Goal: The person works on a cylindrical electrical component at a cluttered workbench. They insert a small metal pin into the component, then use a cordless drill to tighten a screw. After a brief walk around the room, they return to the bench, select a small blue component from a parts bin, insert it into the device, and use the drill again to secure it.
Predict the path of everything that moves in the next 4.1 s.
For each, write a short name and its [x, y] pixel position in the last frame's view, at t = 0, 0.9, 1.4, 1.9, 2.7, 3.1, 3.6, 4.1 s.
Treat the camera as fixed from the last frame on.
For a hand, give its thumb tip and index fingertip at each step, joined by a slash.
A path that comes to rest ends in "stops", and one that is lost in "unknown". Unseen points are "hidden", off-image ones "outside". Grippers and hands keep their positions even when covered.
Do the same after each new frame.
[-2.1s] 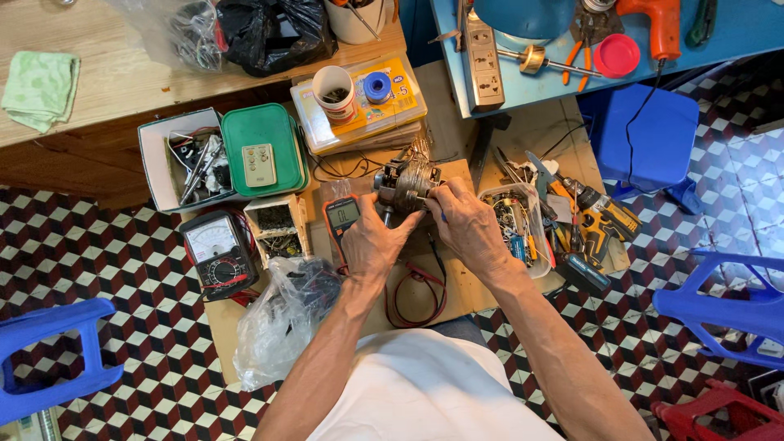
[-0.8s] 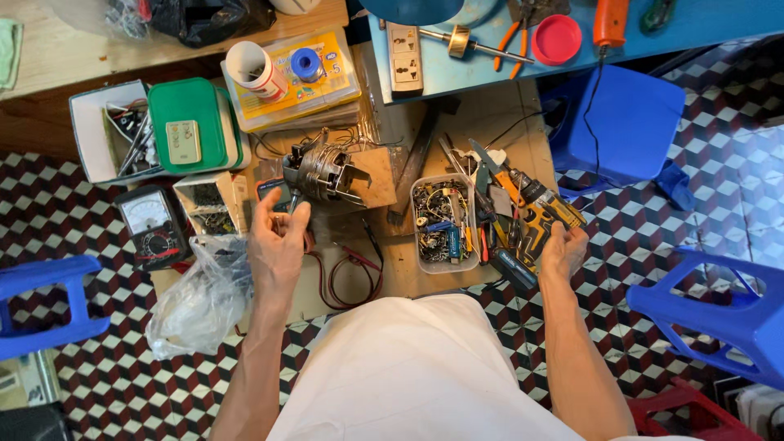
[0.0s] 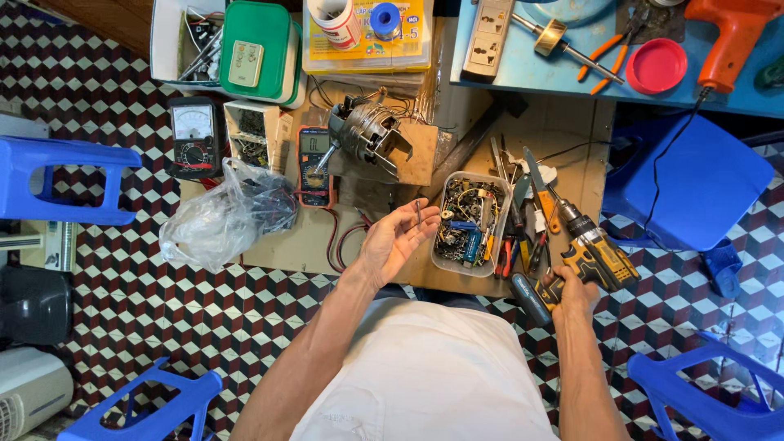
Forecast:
cylindrical metal electric motor: [369, 131] [369, 131] [369, 131] [335, 138] [331, 135] [337, 131] stops
yellow and black cordless drill: [600, 256] [694, 334] [654, 321] [444, 279] [425, 266] [428, 264] [425, 258] [424, 257]
small metal pin: [419, 211] [530, 127] hidden hidden hidden hidden hidden hidden
left hand: [410, 213]/[423, 203] [524, 141]/[527, 145] [448, 204]/[445, 179] [312, 160]/[315, 137] [322, 161]/[310, 134] [320, 159]/[319, 144] stops
right hand: [557, 266]/[566, 268] [641, 335]/[635, 303] [606, 333]/[619, 288] [438, 293]/[452, 262] [426, 287]/[433, 260] [430, 284]/[435, 257] [427, 281]/[429, 254] [426, 281]/[427, 254]

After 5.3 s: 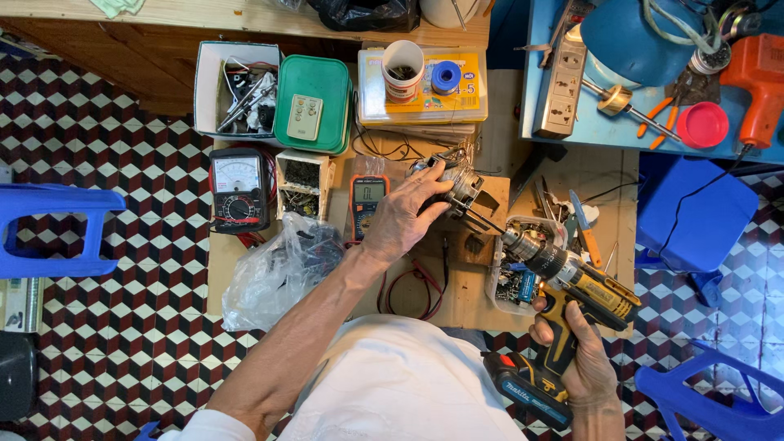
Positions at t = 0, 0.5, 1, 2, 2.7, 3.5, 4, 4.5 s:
right hand: [576, 305]/[552, 284] [569, 302]/[551, 282] [562, 301]/[551, 280] [557, 298]/[547, 281] [555, 296]/[547, 279] [552, 296]/[544, 278] stops

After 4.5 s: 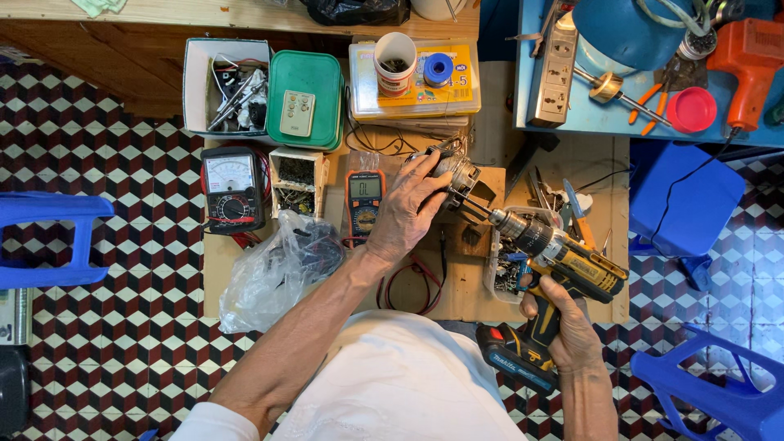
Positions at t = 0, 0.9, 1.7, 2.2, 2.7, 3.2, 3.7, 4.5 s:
cylindrical metal electric motor: [453, 175] [457, 178] [467, 201] [473, 186] [472, 189] [467, 187] [537, 205] [508, 203]
yellow and black cordless drill: [578, 265] [643, 298] [660, 302] [621, 247] [629, 247] stops
left hand: [445, 197]/[448, 176] [447, 196]/[449, 172] [483, 219]/[433, 170] [504, 187]/[427, 175] [506, 207]/[427, 171] [495, 224]/[432, 168] [552, 259]/[515, 165] [535, 217]/[520, 206]
right hand: [546, 283]/[540, 266] [593, 304]/[606, 279] [636, 297]/[633, 287] [604, 243]/[591, 246] [619, 261]/[628, 255] [558, 219]/[518, 206] [558, 242]/[526, 229] [518, 252]/[527, 209]

